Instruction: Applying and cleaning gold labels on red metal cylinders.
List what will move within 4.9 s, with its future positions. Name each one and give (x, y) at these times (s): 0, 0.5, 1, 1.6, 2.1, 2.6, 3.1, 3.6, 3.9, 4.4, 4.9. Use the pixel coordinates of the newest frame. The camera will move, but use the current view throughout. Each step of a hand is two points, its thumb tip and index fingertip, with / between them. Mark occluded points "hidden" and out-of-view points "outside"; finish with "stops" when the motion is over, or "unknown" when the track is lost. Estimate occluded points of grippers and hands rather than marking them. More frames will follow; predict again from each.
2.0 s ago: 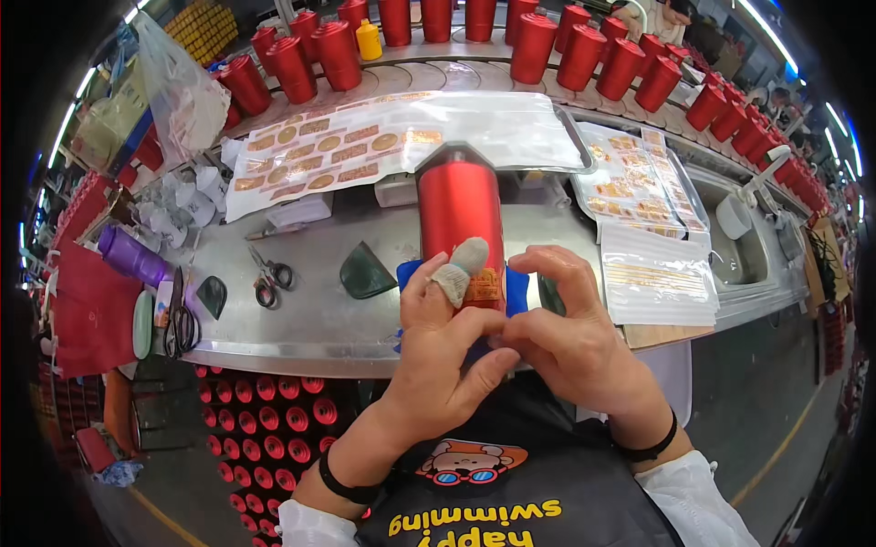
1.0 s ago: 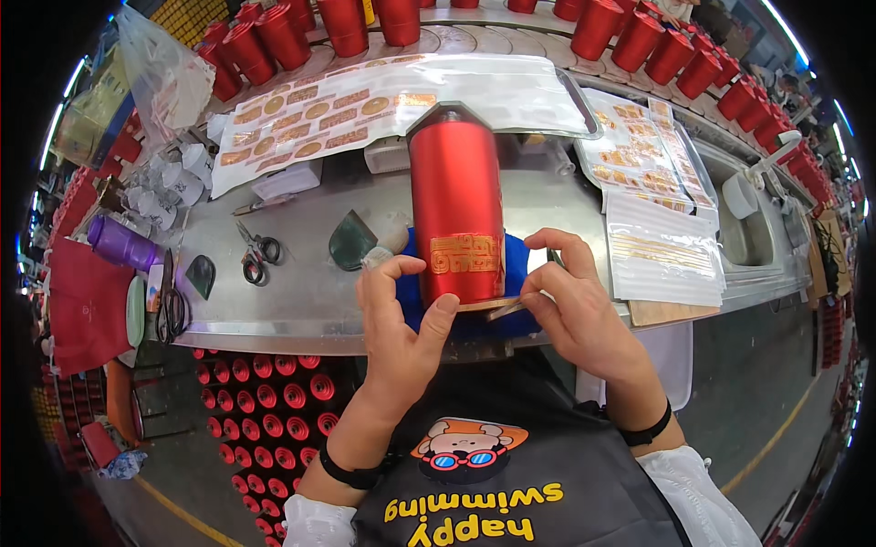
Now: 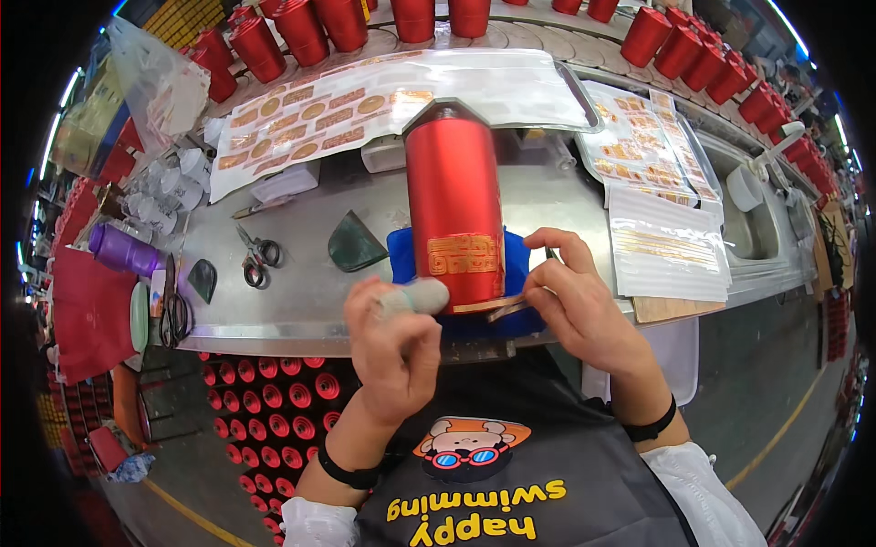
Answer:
dark green scraper: (552, 256) (539, 257) (537, 256) (537, 257) (537, 258) (538, 254) (532, 250) (537, 254) (546, 266) (563, 289) (563, 289)
left hand: (439, 326)/(427, 312) (453, 307)/(418, 274) (454, 301)/(415, 268) (457, 303)/(418, 265) (454, 300)/(413, 259) (451, 295)/(409, 251) (446, 295)/(406, 247) (425, 310)/(406, 284) (440, 331)/(449, 327) (454, 340)/(469, 333) (457, 331)/(479, 331)
right hand: (533, 293)/(539, 295) (518, 310)/(532, 300) (518, 306)/(532, 300) unknown

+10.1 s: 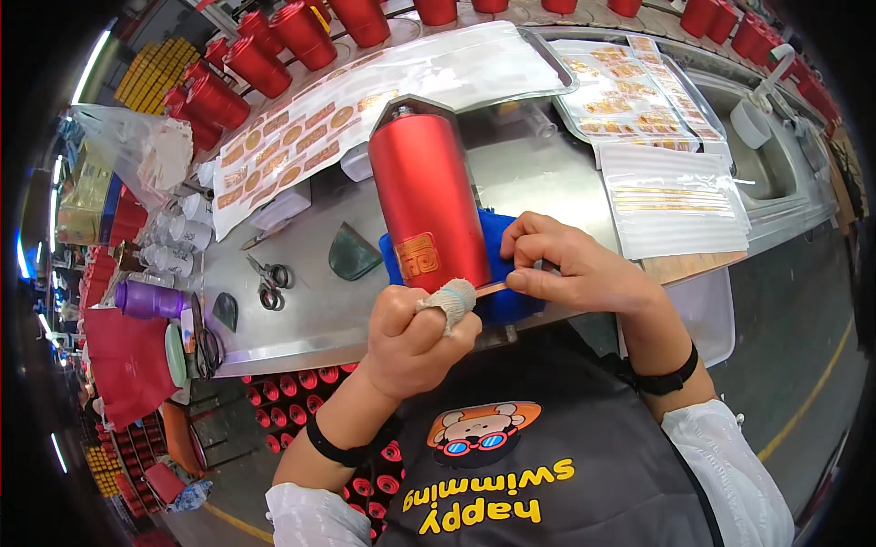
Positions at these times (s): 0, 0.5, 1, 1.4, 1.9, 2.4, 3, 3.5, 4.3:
thin gold label strip: (487, 290) (487, 290) (483, 291) (483, 290) (464, 299) stops
dark green scraper: (545, 265) (543, 267) (536, 267) (536, 269) hidden hidden hidden hidden (527, 300)
left hand: (447, 317)/(462, 327) (446, 326)/(465, 326) (444, 325)/(461, 327) (442, 323)/(460, 325) (452, 299)/(412, 245) (450, 294)/(392, 236) (470, 291)/(387, 229) (460, 289)/(387, 229) (452, 299)/(447, 270)
right hand: (512, 287)/(524, 279) (509, 289)/(518, 278) (505, 289)/(510, 276) (505, 290)/(512, 276) (507, 300)/(496, 229) (492, 299)/(486, 219) (492, 301)/(482, 218) (498, 291)/(496, 213) (521, 296)/(501, 271)

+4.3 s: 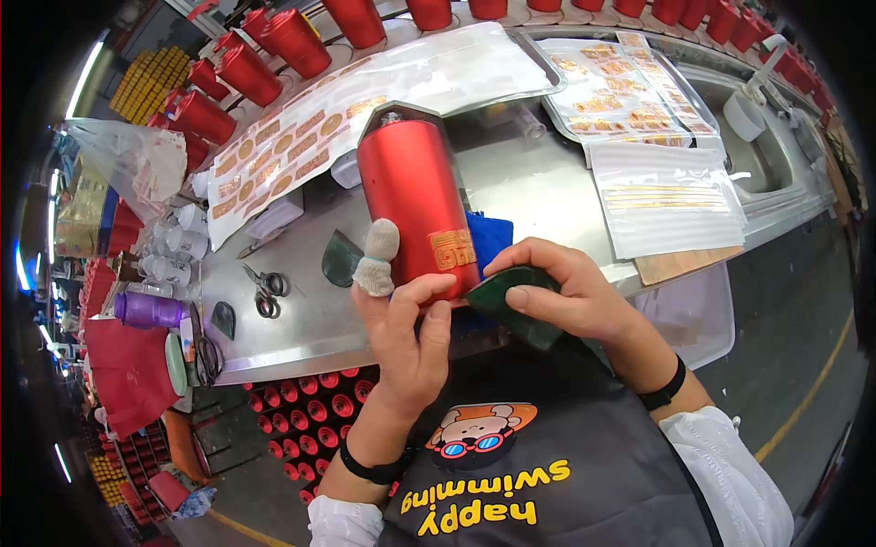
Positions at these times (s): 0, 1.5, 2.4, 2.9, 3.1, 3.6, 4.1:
dark green scraper: (517, 304) (514, 312) (506, 281) (525, 289) (533, 311) (522, 311) (499, 268)
left hand: (442, 304)/(436, 275) (453, 296)/(451, 277) (442, 299)/(438, 281) (423, 300)/(409, 273) (431, 301)/(422, 273) (455, 301)/(458, 289) (435, 297)/(434, 278)
right hand: (511, 300)/(490, 274) (510, 306)/(488, 275) (478, 309)/(485, 292) (516, 290)/(500, 267) (519, 294)/(502, 267) (521, 302)/(495, 276) (480, 305)/(480, 293)

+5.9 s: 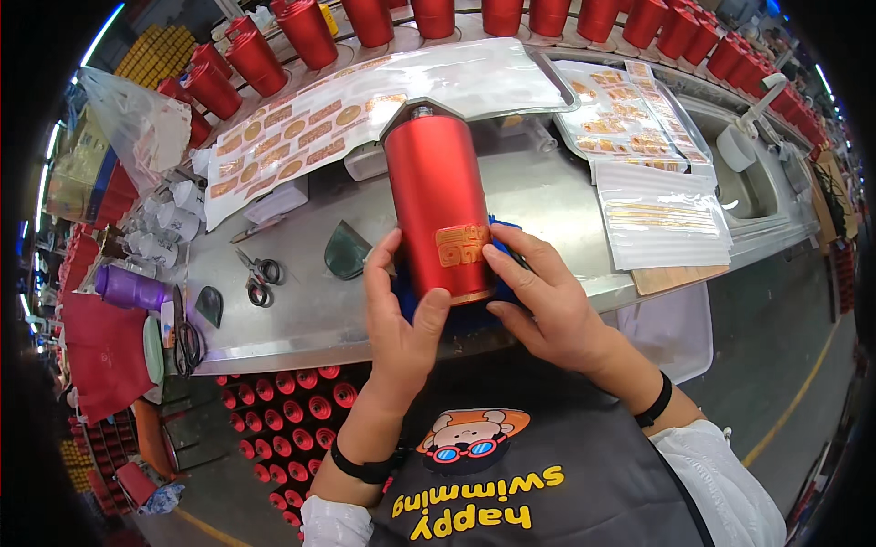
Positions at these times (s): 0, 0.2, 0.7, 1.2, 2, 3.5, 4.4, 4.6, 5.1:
thin gold label strip: (467, 298) (473, 297) (470, 298) (471, 297) (473, 296) hidden (430, 304) (469, 299) (467, 299)

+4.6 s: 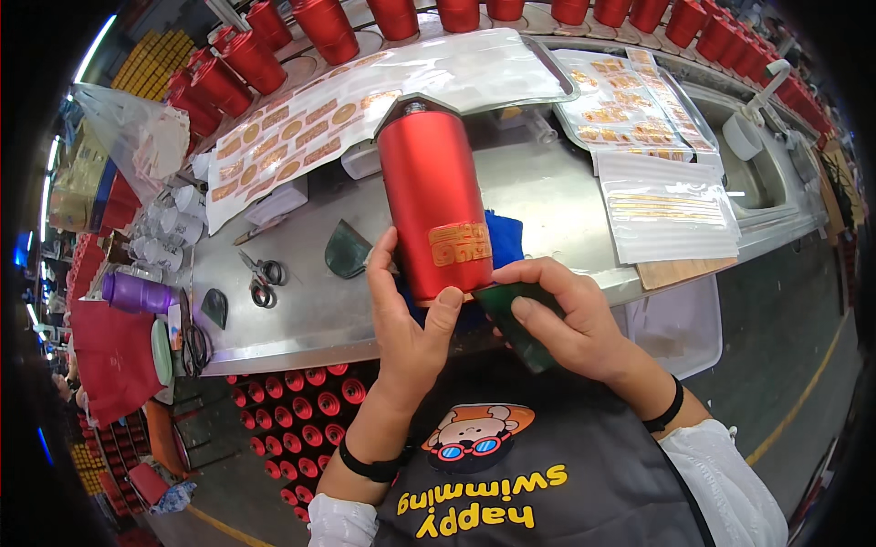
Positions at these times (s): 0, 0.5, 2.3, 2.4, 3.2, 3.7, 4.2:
thin gold label strip: (467, 297) (466, 297) (449, 296) (451, 297) (447, 299) (454, 297) (457, 297)
dark green scraper: (519, 320) (518, 319) (468, 312) (473, 310) (472, 315) (481, 314) (485, 313)
left hand: (455, 285)/(396, 233) (450, 287)/(396, 234) (441, 301)/(423, 244) (448, 293)/(418, 232) (456, 295)/(399, 228) (460, 297)/(411, 230) (465, 290)/(413, 226)
right hand: (519, 304)/(498, 278) (518, 303)/(496, 277) (509, 320)/(485, 313) (509, 323)/(486, 314) (511, 325)/(493, 319) (514, 323)/(496, 318) (519, 327)/(500, 316)

